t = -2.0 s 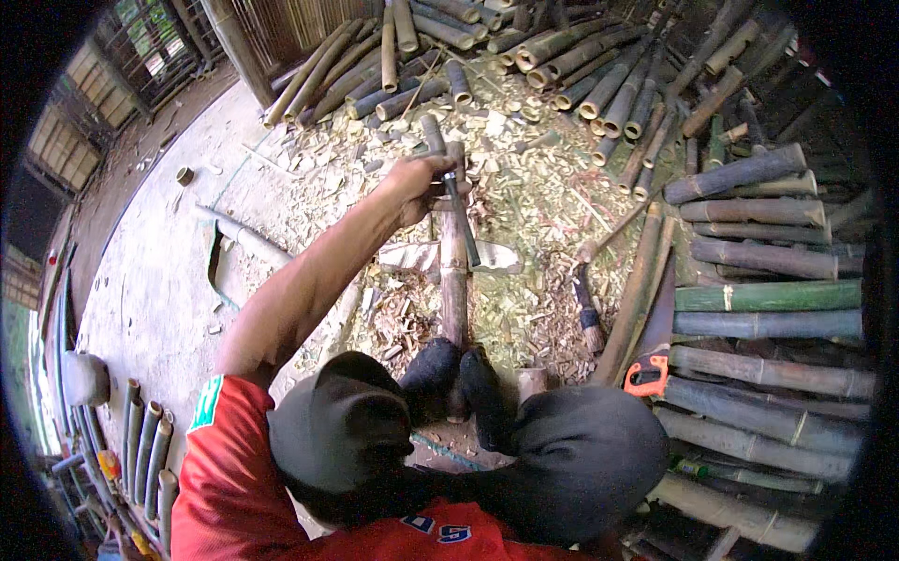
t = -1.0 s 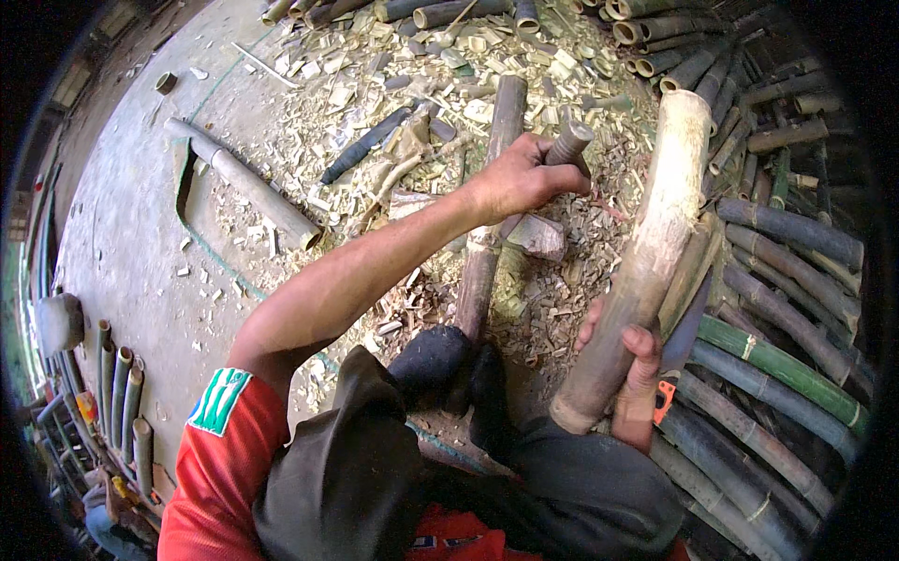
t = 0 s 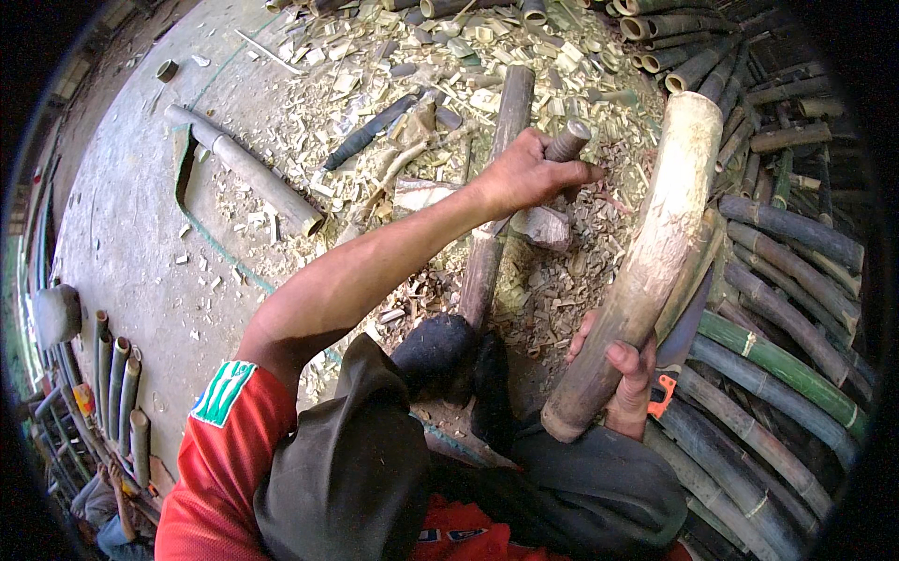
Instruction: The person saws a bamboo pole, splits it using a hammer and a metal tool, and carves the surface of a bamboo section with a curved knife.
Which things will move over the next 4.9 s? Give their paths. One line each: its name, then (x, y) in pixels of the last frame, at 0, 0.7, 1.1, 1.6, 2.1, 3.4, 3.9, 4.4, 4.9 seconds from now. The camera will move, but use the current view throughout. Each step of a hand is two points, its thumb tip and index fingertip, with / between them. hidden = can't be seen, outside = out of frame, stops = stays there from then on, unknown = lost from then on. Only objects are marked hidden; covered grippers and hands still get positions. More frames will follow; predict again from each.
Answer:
metal chisel: (538, 177) (527, 175) (508, 162) (512, 161) (510, 164) (522, 189) (543, 253) (522, 256) (520, 268)
wooden club mallet: (652, 266) (842, 279) hidden hidden (840, 179) (669, 238) (645, 260) (639, 284) (627, 286)
left hand: (590, 179)/(580, 182) (572, 182)/(552, 175) (541, 163)/(542, 165) (545, 163)/(537, 162) (541, 164)/(553, 165) (574, 201)/(552, 209) (568, 257)/(565, 244) (565, 262)/(568, 257) (571, 275)/(547, 281)
right hand: (618, 347)/(600, 309) (850, 269)/(831, 219) unknown

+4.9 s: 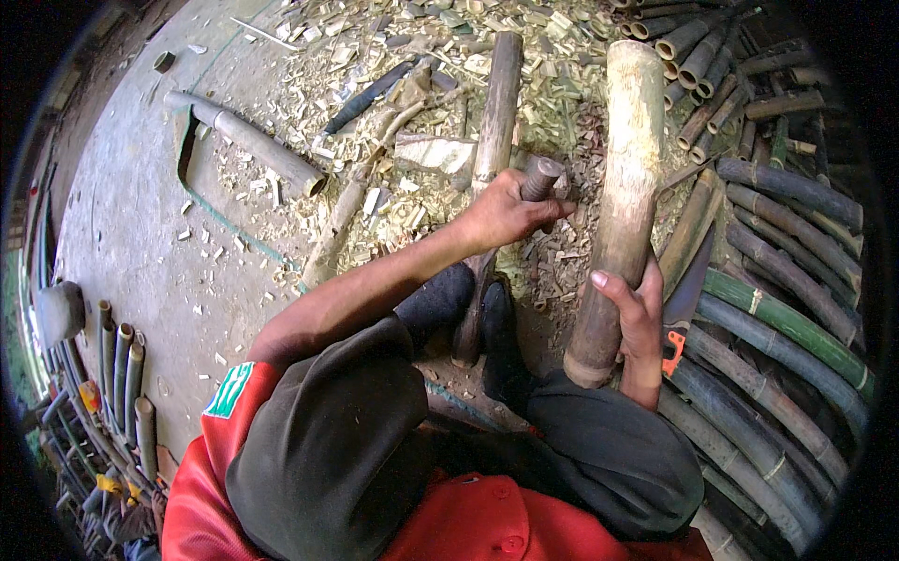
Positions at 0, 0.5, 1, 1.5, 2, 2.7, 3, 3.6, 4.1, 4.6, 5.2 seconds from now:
metal chisel: (520, 206) (514, 208) (501, 204) (502, 209) (604, 266) (566, 132) (566, 138) (566, 139) (553, 134) (554, 126) (540, 123)
wooden club mallet: (627, 210) (627, 204) (566, 106) (576, 137) (716, 211) (680, 210) (675, 203) (676, 204) (767, 180) (787, 166) (644, 106)
left hand: (571, 209)/(548, 219) (555, 212)/(559, 207) (536, 201)/(539, 202) (534, 220)/(527, 223) (607, 278)/(626, 238) (618, 141)/(584, 145) (613, 151)/(596, 157) (620, 151)/(583, 146) (582, 143)/(587, 145) (590, 136)/(585, 140) (579, 132)/(573, 139)
right hand: (601, 274)/(612, 235) (604, 275)/(616, 233) (631, 212)/(638, 125) (636, 251)/(640, 173) (682, 287)/(706, 240) (657, 266)/(674, 232) (656, 259)/(670, 228) (657, 261)/(670, 230) (726, 194)/(741, 174) (761, 163)/(770, 151) (648, 171)/(666, 123)

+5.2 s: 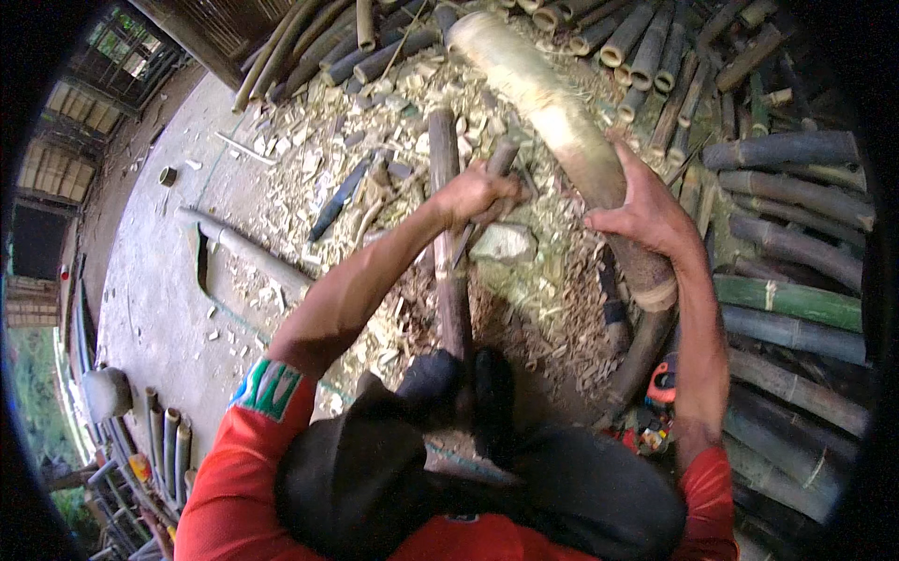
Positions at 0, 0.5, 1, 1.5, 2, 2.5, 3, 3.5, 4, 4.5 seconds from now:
metal chisel: (485, 199) (487, 204) (496, 204) (496, 317) (469, 239) (465, 240) (482, 249) (487, 239) (491, 319) (489, 326)
wooden club mallet: (579, 147) (576, 161) (731, 122) (699, 139) (646, 194) (639, 202) (640, 157) (659, 157) (641, 233) (651, 222)
left hand: (524, 196)/(521, 205) (526, 205)/(523, 208) (534, 201)/(531, 209) (504, 340)/(510, 329) (520, 228)/(528, 231) (520, 229)/(521, 234) (522, 258)/(537, 234) (527, 219)/(515, 220) (546, 315)/(542, 327) (532, 332)/(527, 340)
right hand: (595, 220)/(610, 156) (626, 231)/(641, 174) (690, 188)/(700, 149) (670, 218)/(685, 177) (626, 278)/(646, 228) (619, 282)/(640, 230) (622, 274)/(632, 194) (645, 243)/(653, 192) (625, 311)/(643, 259) (635, 308)/(655, 252)

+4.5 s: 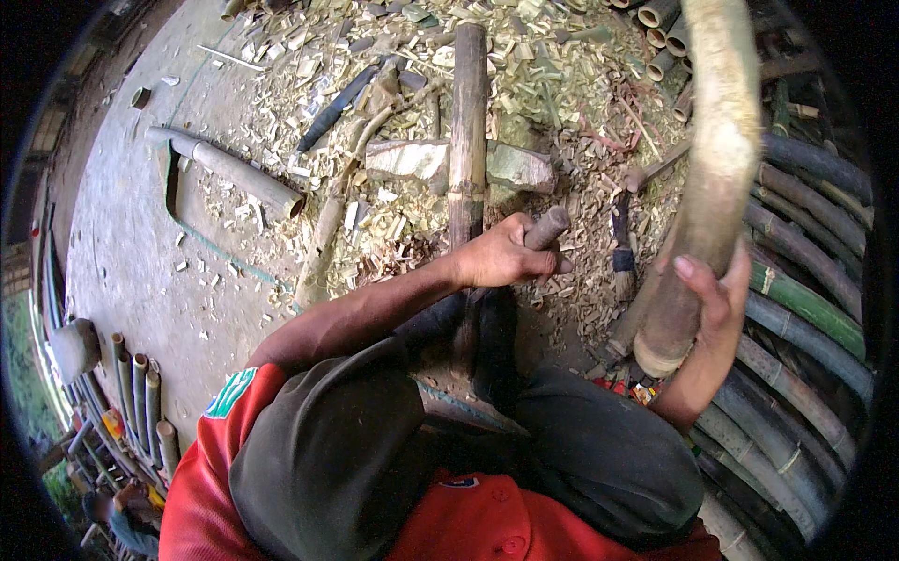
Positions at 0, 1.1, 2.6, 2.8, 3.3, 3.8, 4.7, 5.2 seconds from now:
metal chisel: (523, 252) (516, 190) (359, 143) (353, 232) (371, 248) stops
wooden club mallet: (719, 175) (709, 152) (581, 246) stops
brown bamboo pole section: (466, 194) (466, 194) (469, 149) (463, 164) (469, 187) (468, 190) (461, 194) (467, 181)
thin bamboo strip: hidden hidden hidden hidden (488, 215) (496, 211) (498, 231) (492, 220)
left hand: (558, 265)/(550, 273) (561, 187)/(563, 183) (388, 129)/(383, 141) (373, 224)/(357, 216) (459, 240)/(460, 255) (477, 229)/(477, 256) (458, 179)/(483, 197) (474, 152)/(483, 172)
right hand: (688, 256)/(701, 206) (683, 242)/(710, 174) (453, 303)/(466, 312) (448, 317)/(466, 325) (457, 361)/(469, 373) (452, 381)/(461, 389) (468, 423)/(471, 423) (465, 418)/(470, 414)

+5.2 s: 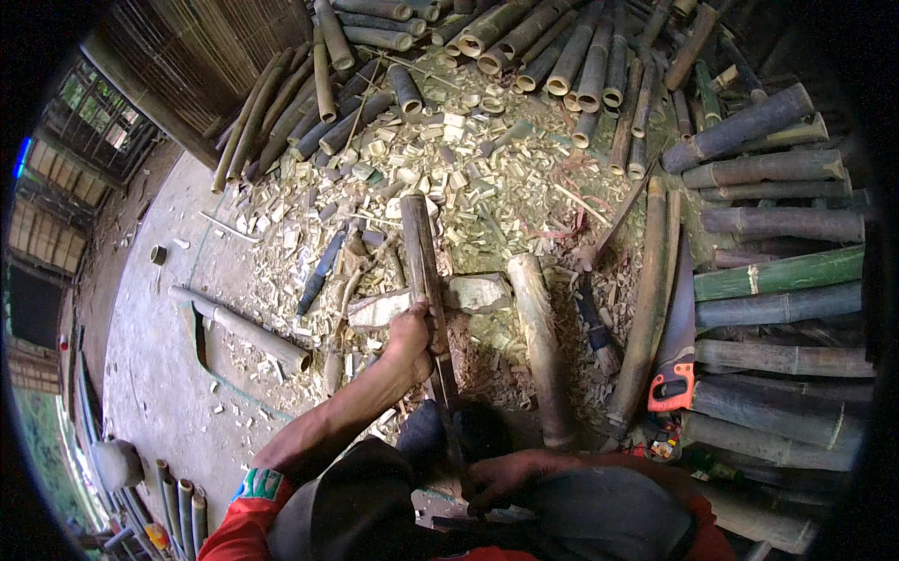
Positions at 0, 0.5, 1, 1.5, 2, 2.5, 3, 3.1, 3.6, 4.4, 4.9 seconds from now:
metal chisel: (336, 398) (336, 398) (336, 398) (317, 377) (304, 356) (297, 361) (331, 361) (334, 361) (384, 345) (429, 389) (455, 412)
wooden club mallet: (539, 348) (539, 348) (539, 348) (542, 345) (553, 343) (562, 338) (536, 326) (535, 321) (375, 293) (431, 341) (511, 362)
brown bamboo pole section: (428, 320) (428, 356) stops
thin bamboo strip: (440, 353) (362, 257) (229, 209) stops
left hand: (423, 296)/(434, 311) (406, 380)/(406, 330) (257, 246)/(271, 251) (352, 357)/(339, 356) (322, 311)/(326, 307) (323, 307)/(331, 304) (360, 310)/(367, 309) (359, 310)/(368, 312) (426, 321)/(425, 321) (436, 334)/(437, 317) (460, 453)/(490, 435)
right hand: (474, 514)/(482, 510) (465, 463)/(477, 441) (545, 342)/(550, 346) (538, 373)/(566, 346) (540, 386)/(579, 346) (562, 376)/(576, 340) (544, 387)/(543, 335) (540, 387)/(544, 332) (495, 382)/(481, 269) (486, 391)/(479, 329) (531, 390)/(556, 354)

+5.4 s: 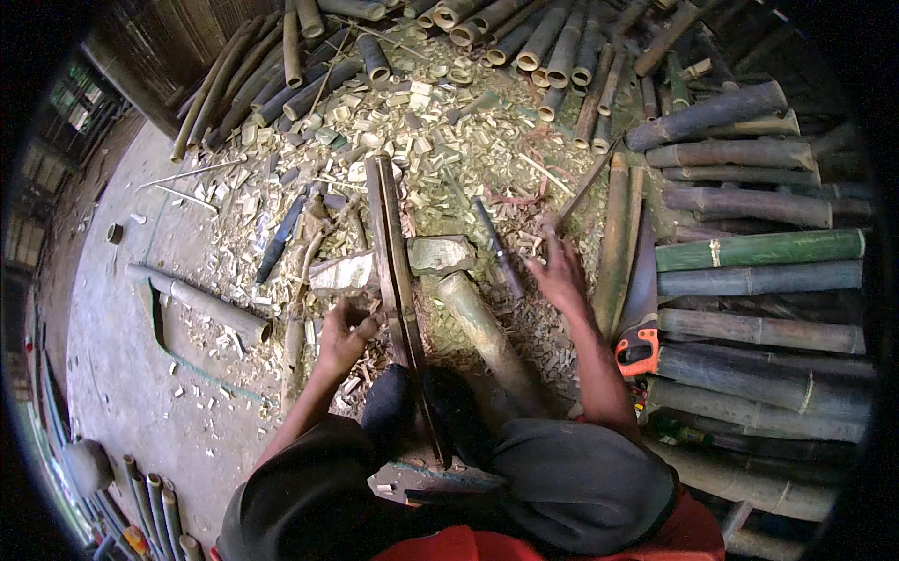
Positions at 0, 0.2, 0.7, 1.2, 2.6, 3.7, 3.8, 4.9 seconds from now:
wooden club mallet: (492, 344) (492, 344) (476, 326) (535, 328) (509, 286) stops
brown bamboo pole section: (399, 309) (405, 315) (402, 310) (403, 309) (399, 286) stops
curved knife with wrapped handle: (558, 284) (558, 282) (487, 320) (563, 297) (444, 333) (427, 235) (429, 242) (432, 271)
left hand: (379, 321)/(367, 307) (407, 341)/(399, 336) (414, 351)/(404, 337) (422, 347)/(416, 330) (416, 319)/(409, 308) (420, 325)/(410, 311) stops
right hand: (531, 263)/(556, 231) (554, 308)/(569, 279) (473, 356)/(499, 320) (547, 311)/(560, 308) (439, 331)/(430, 323) (420, 225)/(416, 224) (421, 234)/(416, 231) (427, 254)/(420, 254)

